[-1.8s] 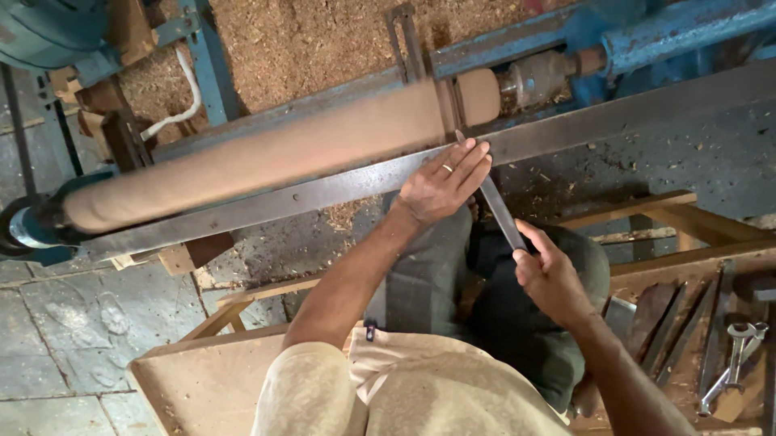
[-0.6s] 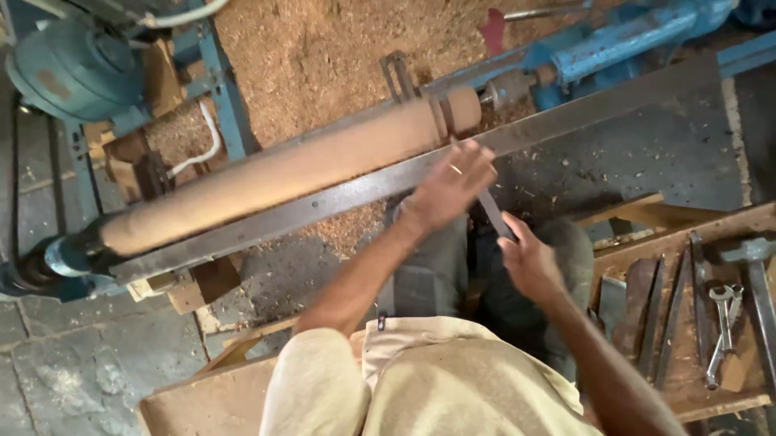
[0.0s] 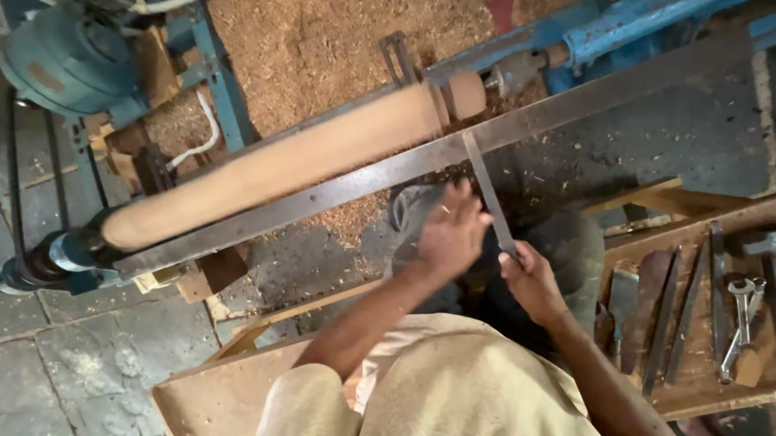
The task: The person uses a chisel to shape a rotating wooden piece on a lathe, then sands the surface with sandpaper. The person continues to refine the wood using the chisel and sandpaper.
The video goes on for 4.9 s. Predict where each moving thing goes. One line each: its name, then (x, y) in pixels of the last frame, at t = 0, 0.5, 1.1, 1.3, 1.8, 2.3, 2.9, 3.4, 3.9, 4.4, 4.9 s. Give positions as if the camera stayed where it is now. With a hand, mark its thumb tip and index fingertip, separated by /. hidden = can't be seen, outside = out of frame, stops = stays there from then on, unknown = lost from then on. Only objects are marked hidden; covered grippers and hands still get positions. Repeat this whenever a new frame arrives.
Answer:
left hand: (485, 215)/(480, 200) (468, 179)/(482, 157) (470, 176)/(483, 155) (471, 175)/(484, 154) (467, 174)/(483, 152) (468, 175)/(484, 155) (461, 177)/(478, 152) (462, 177)/(477, 155) (459, 175)/(478, 154) (467, 176)/(484, 158) (468, 175)/(483, 156)
right hand: (502, 253)/(500, 240) (496, 246)/(498, 217) (500, 239)/(500, 210) (501, 240)/(501, 211) (498, 237)/(498, 206) (497, 237)/(497, 208) (496, 236)/(498, 208) (494, 235)/(495, 207) (492, 232)/(494, 204) (486, 239)/(489, 211) (477, 245)/(487, 215)

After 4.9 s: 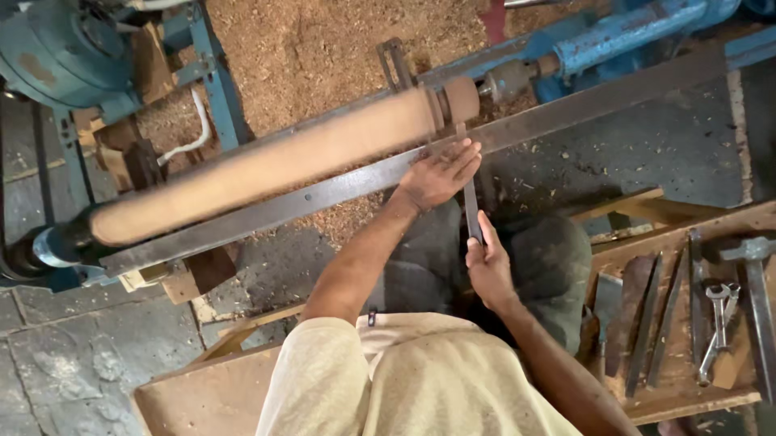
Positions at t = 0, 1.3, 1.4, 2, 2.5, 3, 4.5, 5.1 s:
narrow dark flat chisel: (470, 202) (479, 197) (479, 195) (474, 202) (476, 194) (488, 190) (475, 189) (481, 184)
left hand: (461, 176)/(476, 158) (465, 174)/(477, 152) (464, 175)/(476, 152) (463, 174)/(481, 154) (464, 173)/(477, 154) (464, 169)/(479, 149) (469, 168)/(484, 144) (467, 164)/(484, 137)
right hand: (469, 244)/(479, 216) (489, 237)/(492, 206) (490, 235)/(493, 204) (473, 240)/(482, 211) (482, 243)/(489, 213) (507, 231)/(506, 200) (474, 236)/(483, 211) (482, 230)/(490, 204)

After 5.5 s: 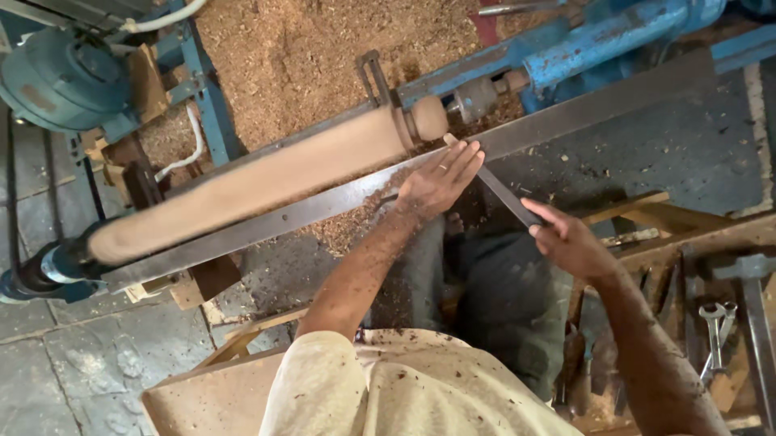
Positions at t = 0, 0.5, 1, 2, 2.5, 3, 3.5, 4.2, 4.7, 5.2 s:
narrow dark flat chisel: (501, 191) (483, 197) (479, 202) (498, 261) (561, 410) hidden hidden hidden hidden hidden
narrow shiny flat chisel: (666, 340) (666, 340) (666, 340) (666, 340) (666, 340) (695, 337) (726, 334) (484, 211) (482, 197) (477, 196)
left hand: (462, 181)/(479, 153) (462, 176)/(475, 152) (459, 177)/(473, 154) (478, 230)/(497, 206) (476, 294)/(489, 268) (518, 238)/(521, 216) (670, 301)/(696, 303) (469, 215)/(484, 192) (461, 201)/(482, 178) (462, 197)/(475, 172)
right hand: (534, 232)/(526, 202) (501, 249)/(501, 219) (491, 250)/(493, 220) (494, 300)/(501, 275) outside (699, 328)/(703, 324) (712, 355)/(717, 351) (515, 248)/(513, 244) (516, 231)/(507, 219) (507, 230)/(501, 208)

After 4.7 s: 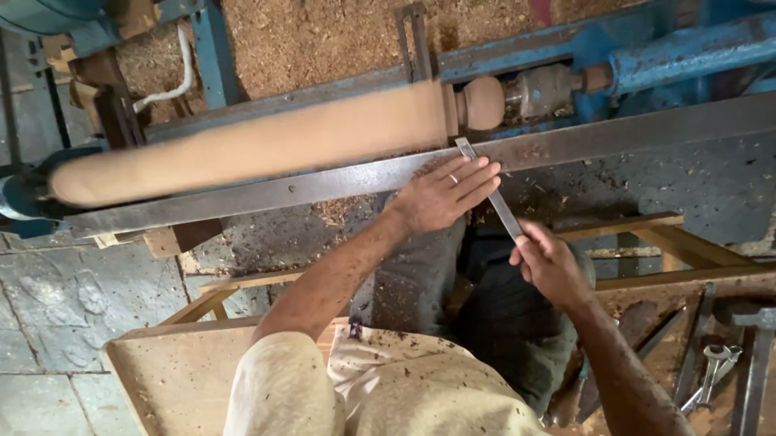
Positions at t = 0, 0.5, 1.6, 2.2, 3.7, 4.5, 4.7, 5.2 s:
narrow shiny flat chisel: (500, 206) (494, 203) (491, 208) (492, 210) (464, 219) (455, 220) (456, 224) (447, 224)
left hand: (465, 198)/(496, 176) (469, 195)/(491, 168) (466, 200)/(488, 171) (468, 195)/(487, 168) (464, 195)/(476, 176) (461, 193)/(472, 174) (461, 196)/(474, 178) (460, 197)/(478, 173)
right hand: (520, 240)/(511, 223) (511, 239)/(507, 211) (505, 240)/(501, 213) (506, 237)/(501, 209) (455, 246)/(467, 216) (447, 244)/(462, 214) (442, 241)/(456, 222) (440, 235)/(458, 208)

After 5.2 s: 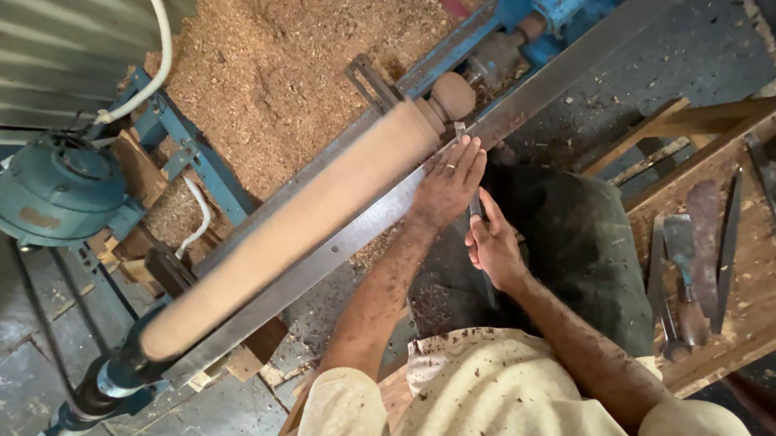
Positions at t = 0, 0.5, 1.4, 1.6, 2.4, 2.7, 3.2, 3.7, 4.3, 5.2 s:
narrow shiny flat chisel: (474, 206) (472, 204) (486, 193) (497, 189) (713, 213) (721, 224) stops
wide chisel with wooden handle: (685, 272) (685, 272) (685, 272) (685, 272) (685, 272) (670, 249) (544, 137) (535, 65) (531, 55) (511, 85)
left hand: (473, 178)/(480, 151) (473, 178)/(478, 145) (481, 174)/(485, 146) (482, 174)/(488, 149) (604, 199)/(600, 166) (574, 177)/(569, 153) (509, 182)/(527, 149) (489, 138)/(510, 104) (490, 135)/(505, 99) (484, 132)/(487, 104)
right hand: (473, 219)/(476, 189) (469, 217)/(474, 189) (490, 213)/(488, 190) (502, 214)/(498, 188) (678, 250)/(696, 239) (642, 292)/(660, 279) (571, 187)/(565, 176) (560, 102)/(573, 97) (562, 115)/(567, 95) (558, 151)/(566, 127)

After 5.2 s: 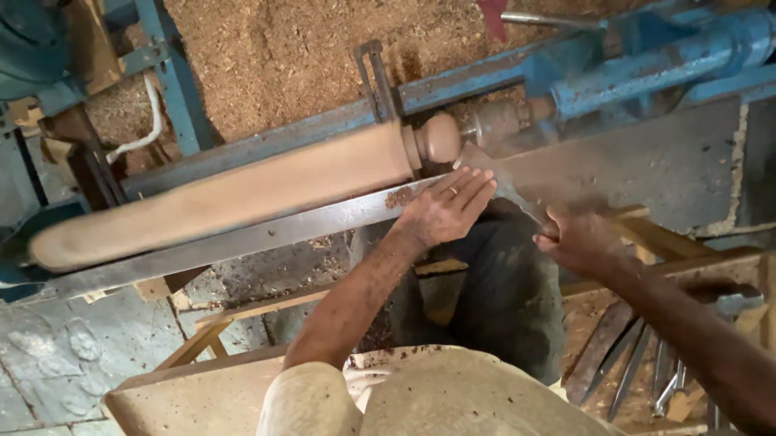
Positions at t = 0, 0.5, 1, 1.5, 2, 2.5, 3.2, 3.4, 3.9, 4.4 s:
wide chisel with wooden handle: (515, 199) (494, 216) (463, 246) (476, 245) (548, 188) (535, 193) (506, 211) (500, 217) (474, 280) (465, 269)
left hand: (476, 205)/(489, 182) (476, 200)/(477, 183) (462, 199)/(464, 187) (468, 208)/(471, 192) (494, 212)/(502, 183) (494, 209)/(493, 182) (484, 199)/(486, 181) (480, 197)/(484, 180) (475, 229)/(489, 209) (470, 231)/(486, 214)
right hand: (537, 238)/(553, 218) (511, 249)/(531, 230) (469, 261)/(492, 252) (477, 265)/(495, 261) (557, 211)/(566, 190) (549, 226)/(556, 203) (501, 249)/(520, 234) (489, 248)/(509, 239) (468, 257)/(464, 249) (446, 261)/(448, 243)

